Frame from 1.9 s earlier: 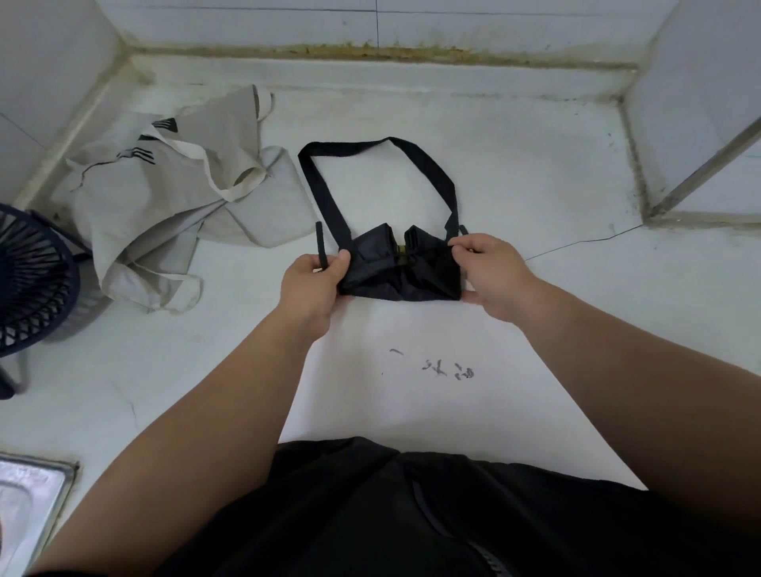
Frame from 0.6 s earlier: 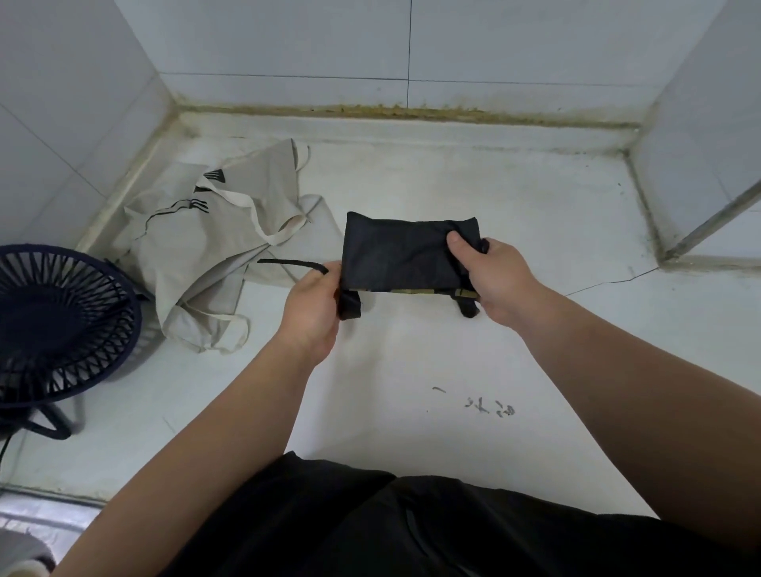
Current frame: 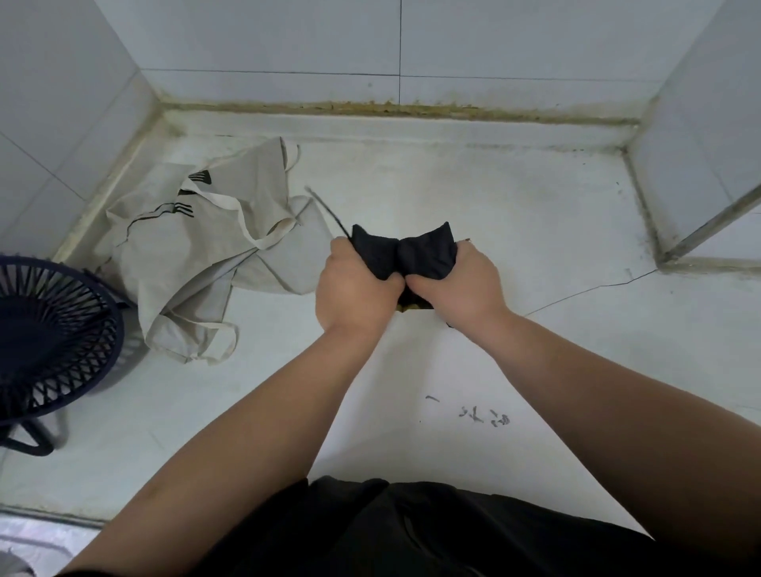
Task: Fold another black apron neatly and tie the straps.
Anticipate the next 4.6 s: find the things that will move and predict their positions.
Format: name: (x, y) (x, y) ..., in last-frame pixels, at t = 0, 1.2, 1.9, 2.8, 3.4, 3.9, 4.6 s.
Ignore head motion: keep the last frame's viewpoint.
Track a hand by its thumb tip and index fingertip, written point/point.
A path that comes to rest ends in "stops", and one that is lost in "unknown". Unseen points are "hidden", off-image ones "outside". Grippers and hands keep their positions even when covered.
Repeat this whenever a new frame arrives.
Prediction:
black apron: (403, 262) (408, 311) (413, 322) (409, 324) (417, 328) (418, 330) (415, 324)
left hand: (394, 268)/(356, 254) (384, 285)/(387, 302) (394, 291)/(400, 290) (392, 287)/(408, 283) (401, 284)/(417, 298) (405, 285)/(420, 288) (382, 294)/(392, 293)
right hand: (409, 272)/(429, 268) (404, 273)/(411, 227) (415, 273)/(421, 275) (407, 288)/(401, 283) (422, 286)/(416, 280) (407, 287)/(400, 287) (435, 276)/(435, 274)

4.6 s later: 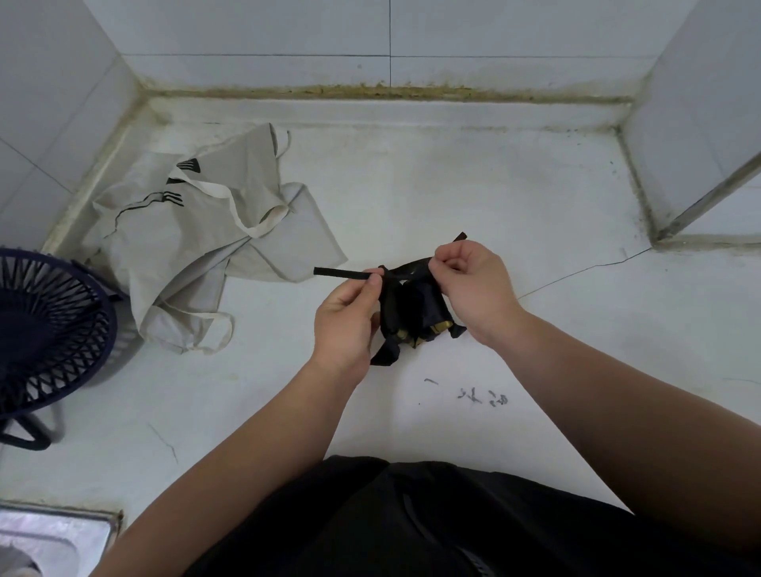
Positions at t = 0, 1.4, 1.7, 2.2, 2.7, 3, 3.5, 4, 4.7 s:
black apron: (413, 307) (411, 305) (408, 309) (397, 302) (404, 309) (403, 318) (400, 311) (404, 311) (406, 307)
left hand: (378, 278)/(389, 277) (366, 261)/(382, 269) (377, 257)/(392, 266) (384, 261)/(396, 262) (398, 267)/(405, 265) (404, 283)/(396, 265) (398, 277)/(391, 262) (401, 275)/(399, 264) (394, 283)/(396, 281)
right hand: (432, 259)/(431, 256) (430, 255)/(446, 280) (403, 279)/(420, 290) (406, 263)/(406, 276) (405, 269)/(401, 275) (404, 266)/(403, 276) (410, 264)/(393, 261) (419, 262)/(401, 264) (408, 284)/(412, 283)

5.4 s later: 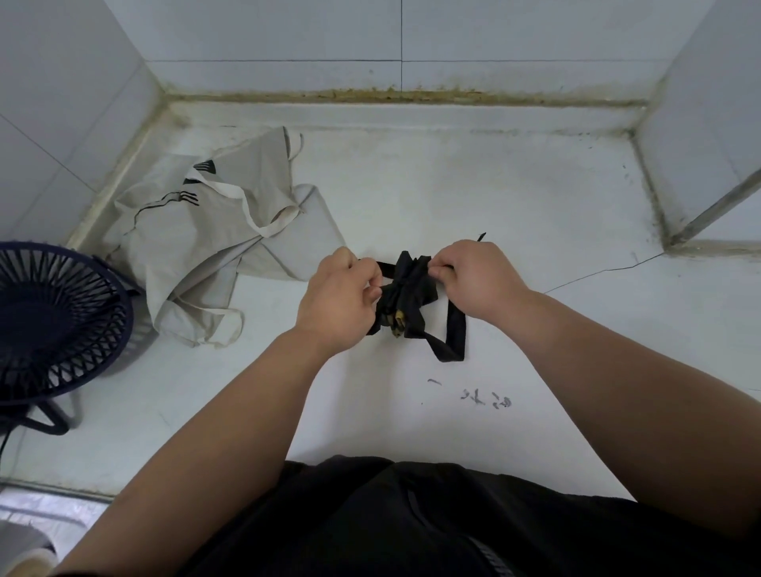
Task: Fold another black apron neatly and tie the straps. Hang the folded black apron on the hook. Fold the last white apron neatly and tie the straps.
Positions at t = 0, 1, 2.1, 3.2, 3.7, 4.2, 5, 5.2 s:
black apron: (405, 297) (422, 275) (524, 416) hidden hidden hidden hidden hidden
left hand: (367, 281)/(376, 282) (414, 288)/(421, 308) (680, 326)/(682, 349) unknown
right hand: (435, 259)/(428, 266) (444, 285)/(472, 229) outside unknown

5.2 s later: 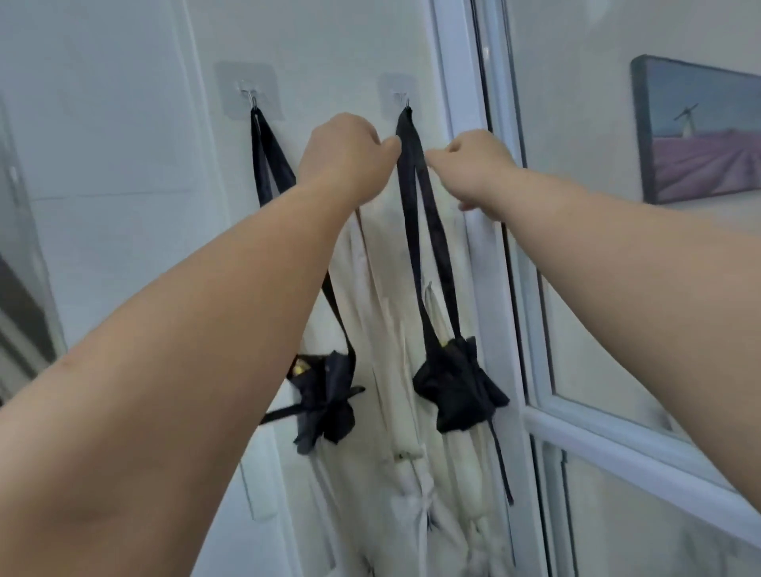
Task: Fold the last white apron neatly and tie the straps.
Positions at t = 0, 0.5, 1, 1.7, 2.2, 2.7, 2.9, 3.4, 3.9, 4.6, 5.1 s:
left hand: (390, 138)/(382, 168) (203, 355)/(228, 358) unknown
right hand: (431, 155)/(445, 174) (248, 353)/(265, 383) outside outside outside outside outside unknown

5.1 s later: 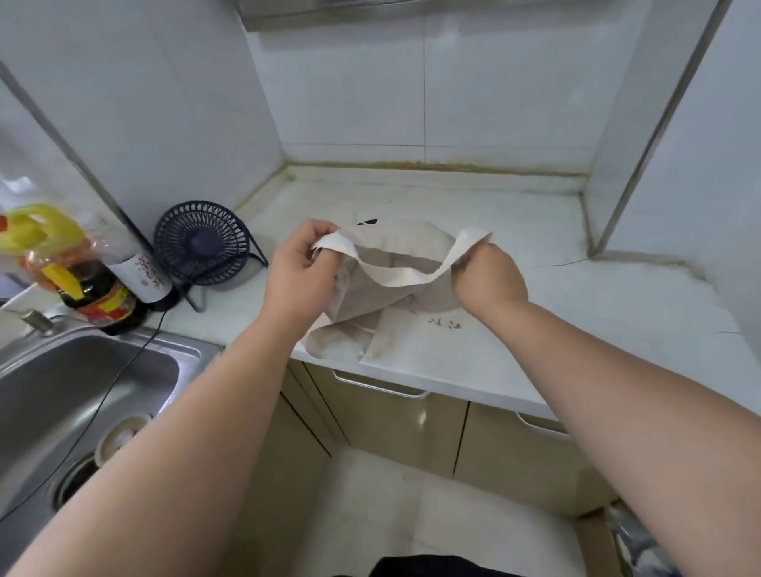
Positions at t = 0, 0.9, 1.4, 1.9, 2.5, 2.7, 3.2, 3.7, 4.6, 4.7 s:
white apron with utensil print: (383, 285) (303, 503) outside outside (280, 574) (277, 569) (300, 472) (440, 286) (454, 241) (452, 251)
left hand: (334, 248)/(346, 236) (267, 477)/(286, 477) (218, 445)/(209, 456) (168, 395)/(170, 373) (230, 401)/(214, 408) (234, 390)/(235, 400) (265, 249)/(264, 248) (374, 88)/(381, 69) (412, 131)/(411, 132) (419, 151)/(404, 148)
right hand: (463, 258)/(465, 254) (436, 419)/(449, 393) (411, 507)/(388, 502) (416, 456)/(419, 383) (437, 477)/(441, 434) (437, 457)/(430, 412) (458, 286)/(433, 286) (541, 65)/(531, 55) (513, 126)/(522, 122) (504, 139)/(521, 130)

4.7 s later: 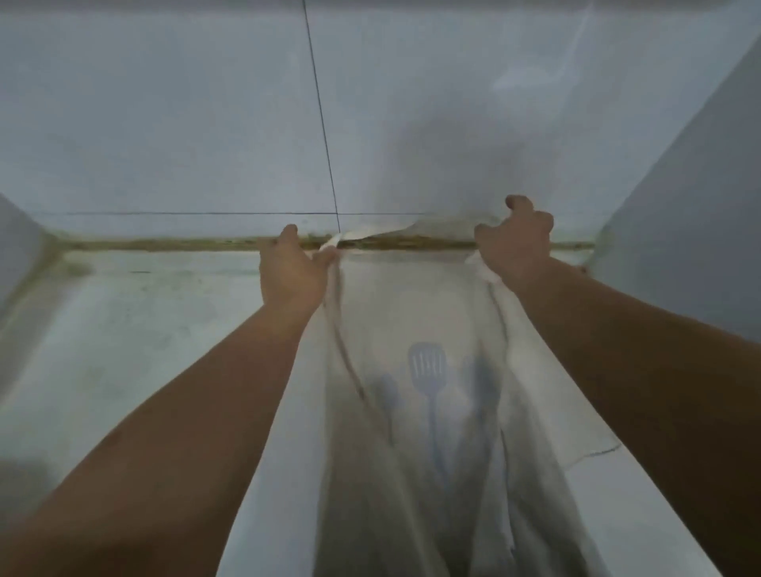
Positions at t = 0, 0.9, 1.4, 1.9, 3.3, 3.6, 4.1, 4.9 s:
white apron with utensil print: (438, 476) outside outside (400, 551) outside outside outside outside
left hand: (329, 245)/(296, 230) (333, 564)/(309, 522) (278, 511)/(277, 543) (268, 442)/(271, 471) outside outside outside outside
right hand: (487, 222)/(507, 197) (414, 545)/(414, 479) (362, 516)/(394, 469) (334, 480)/(359, 484) outside/(383, 576) outside outside outside/(371, 563)

